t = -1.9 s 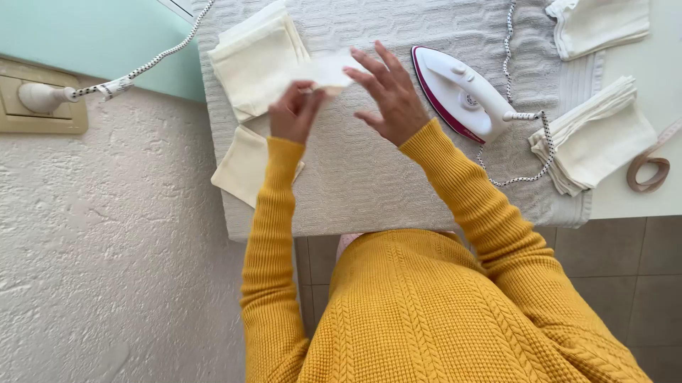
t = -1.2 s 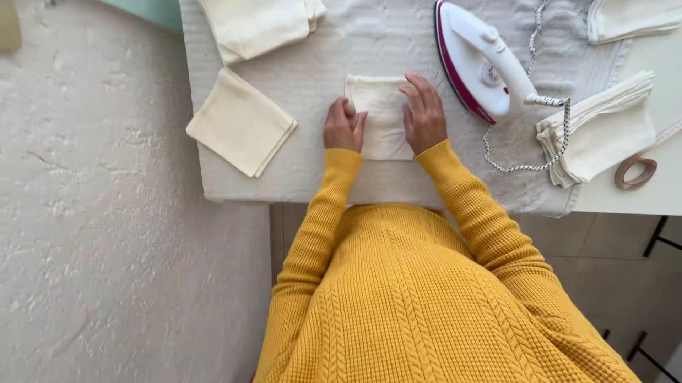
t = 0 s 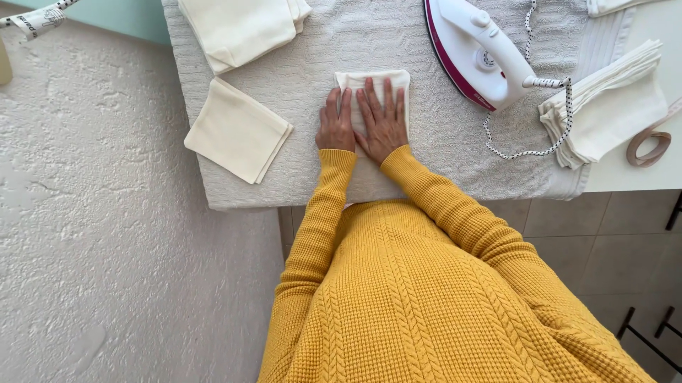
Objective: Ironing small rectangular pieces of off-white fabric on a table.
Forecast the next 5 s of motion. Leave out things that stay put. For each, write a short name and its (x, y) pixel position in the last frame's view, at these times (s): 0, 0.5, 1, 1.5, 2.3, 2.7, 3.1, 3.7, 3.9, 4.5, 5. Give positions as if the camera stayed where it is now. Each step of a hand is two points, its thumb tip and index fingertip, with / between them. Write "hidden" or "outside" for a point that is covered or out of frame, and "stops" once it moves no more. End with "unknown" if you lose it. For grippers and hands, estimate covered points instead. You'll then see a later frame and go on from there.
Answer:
small off-white fabric piece: (372, 113) (376, 109) (375, 106) (365, 85) (364, 90) (361, 95) (367, 86) stops
white and magenta iron: (476, 51) (476, 51) (476, 51) (467, 38) (402, 83) (382, 75) (373, 95) (365, 97) (357, 89) (357, 80) (360, 84)
left hand: (343, 111)/(344, 89) (347, 103)/(339, 79) (347, 83)/(338, 73) (361, 87)/(351, 62) (357, 87)/(347, 54) (347, 105)/(331, 76) (343, 128)/(327, 103) stops
right hand: (348, 128)/(362, 85) (426, 80)/(443, 41) (399, 74)/(405, 60) (477, 38)/(507, 25) (399, 76)/(420, 71) (383, 75)/(404, 76) (372, 90)/(393, 92) (365, 93)/(388, 91) (361, 93)/(383, 86) (361, 78)/(383, 78) (362, 80)/(383, 79)

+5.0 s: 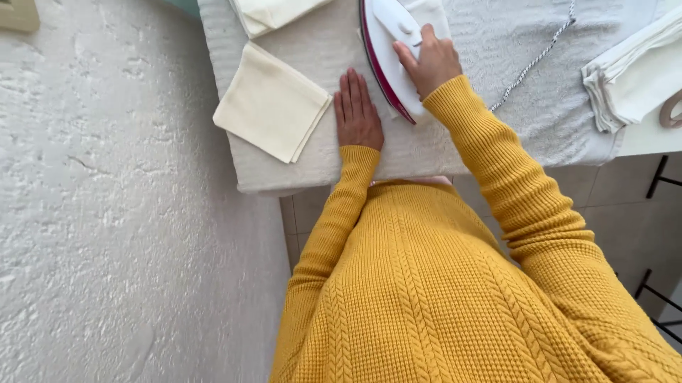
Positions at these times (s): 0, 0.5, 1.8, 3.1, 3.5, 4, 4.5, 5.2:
white and magenta iron: (396, 51) (416, 58) (428, 39) (398, 63) (388, 45) (395, 46) (396, 46) (409, 47)
left hand: (370, 103)/(356, 74) (368, 99)/(356, 69) (379, 64)/(365, 30) (367, 92)/(350, 64) stops
right hand: (398, 47)/(419, 47) (414, 53)/(437, 50) (429, 27)/(450, 29) (399, 54)/(419, 47) (391, 42)/(415, 32) (397, 36)/(424, 24) (400, 32)/(423, 25) (410, 25)/(438, 12)

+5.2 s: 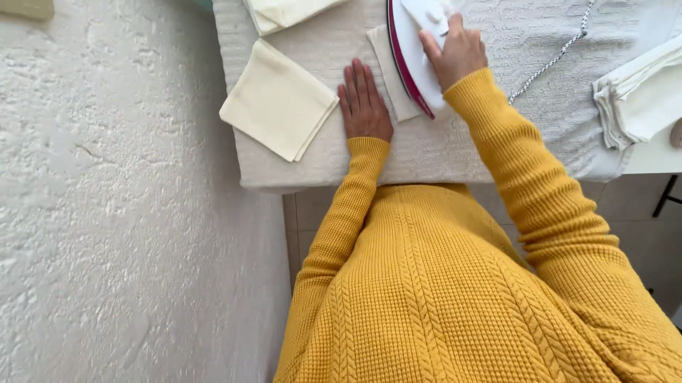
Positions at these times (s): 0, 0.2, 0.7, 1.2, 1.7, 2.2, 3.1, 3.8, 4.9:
small off-white fabric piece: (411, 64) (411, 64) (409, 60) (408, 54) (405, 51) (407, 44) (420, 54) stops
white and magenta iron: (420, 47) (424, 38) (423, 38) (426, 31) (432, 30) (439, 26) (408, 71) (414, 78) (424, 70)
left hand: (376, 91)/(363, 61) (376, 91)/(363, 60) (377, 67)/(375, 29) (395, 60)/(391, 27) (394, 57)/(390, 24) (392, 55)/(390, 20) (376, 104)/(369, 74) (382, 106)/(367, 77) (385, 101)/(377, 69)
right hand: (422, 25)/(450, 14) (427, 21)/(449, 25) (427, 22)/(449, 24) (430, 22)/(456, 19) (435, 13)/(462, 13) (443, 12)/(467, 14) (408, 74)/(428, 70) (413, 74)/(437, 74) (425, 67)/(452, 60)

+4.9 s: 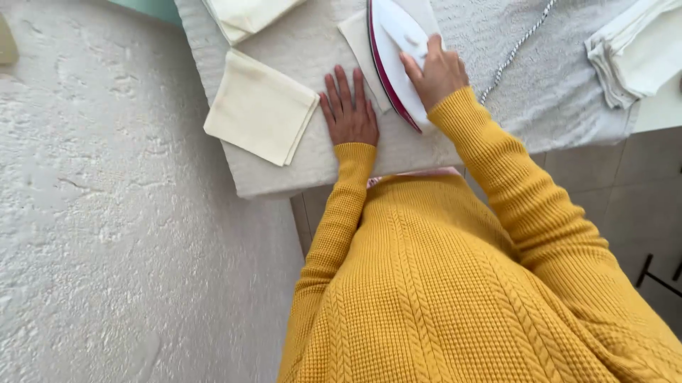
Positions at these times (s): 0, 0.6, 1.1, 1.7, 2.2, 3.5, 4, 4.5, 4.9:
small off-white fabric piece: (392, 49) (392, 49) (392, 49) (392, 49) (379, 52) (380, 59) (386, 52) stops
white and magenta iron: (403, 60) (410, 53) (417, 51) (427, 53) (421, 56) (444, 58) (380, 64) (374, 54) (365, 46)
left hand: (367, 96)/(353, 65) (367, 97)/(354, 66) (364, 97)/(353, 66) (362, 96)/(352, 67) (384, 67)/(367, 35) (358, 87)/(340, 59) (350, 111)/(338, 81) stops
right hand: (403, 56)/(431, 45) (411, 46)/(438, 41) (419, 42)/(447, 35) (431, 33)/(451, 30) (424, 41)/(456, 22) (446, 47)/(466, 52) (380, 56)/(406, 44) (376, 42)/(398, 35) (366, 42)/(393, 34)

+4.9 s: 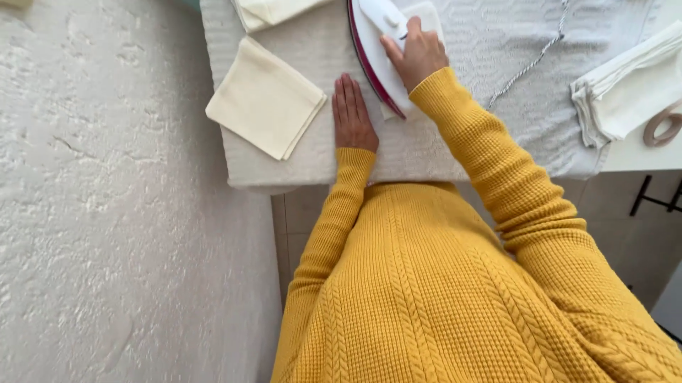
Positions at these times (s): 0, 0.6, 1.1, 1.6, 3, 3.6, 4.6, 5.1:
small off-white fabric piece: (399, 60) (399, 60) (392, 58) (389, 50) (418, 26) (403, 73) stops
white and magenta iron: (384, 49) (388, 53) (405, 44) (419, 29) (521, 13) (509, 32) (400, 57) (405, 78)
left hand: (359, 115)/(352, 83) (358, 112)/(351, 80) (366, 81)/(362, 46) (379, 52)/(364, 17) (391, 32)/(384, 23) (369, 79)/(359, 63) (352, 66)/(343, 44) (365, 109)/(357, 81)
right hand: (384, 46)/(409, 43) (388, 39)/(413, 33) (405, 30)/(430, 20) (421, 10)/(443, 12) (425, 21)/(433, 10) (513, 15)/outside (406, 72)/(425, 58) (404, 80)/(422, 76)

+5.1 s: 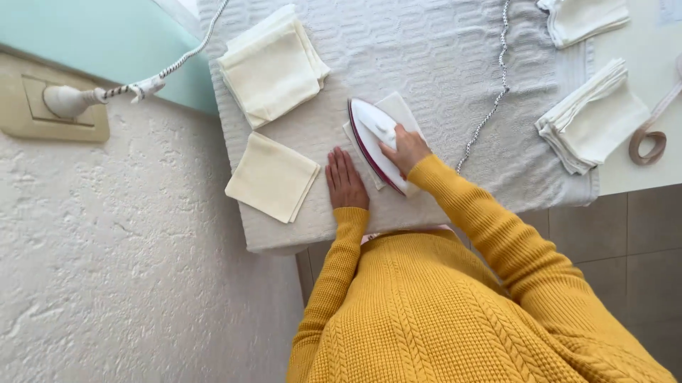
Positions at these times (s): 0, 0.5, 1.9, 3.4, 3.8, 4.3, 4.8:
small off-white fabric piece: (384, 140) (384, 140) (384, 140) (379, 153) (301, 170) (255, 189) (256, 187)
white and magenta iron: (380, 143) (375, 145) (372, 133) (469, 93) stops
left hand: (354, 171)/(343, 151) (357, 175)/(347, 153) (355, 177)/(348, 153) (370, 147)/(349, 128) (252, 230)/(280, 185) (232, 202)/(225, 193) (229, 200)/(207, 197)
right hand: (380, 144)/(396, 138) (379, 148)/(394, 140) (375, 135)/(390, 131) (374, 142)/(371, 135) (322, 162)/(313, 152) (285, 196)/(286, 184) (293, 184)/(297, 183)

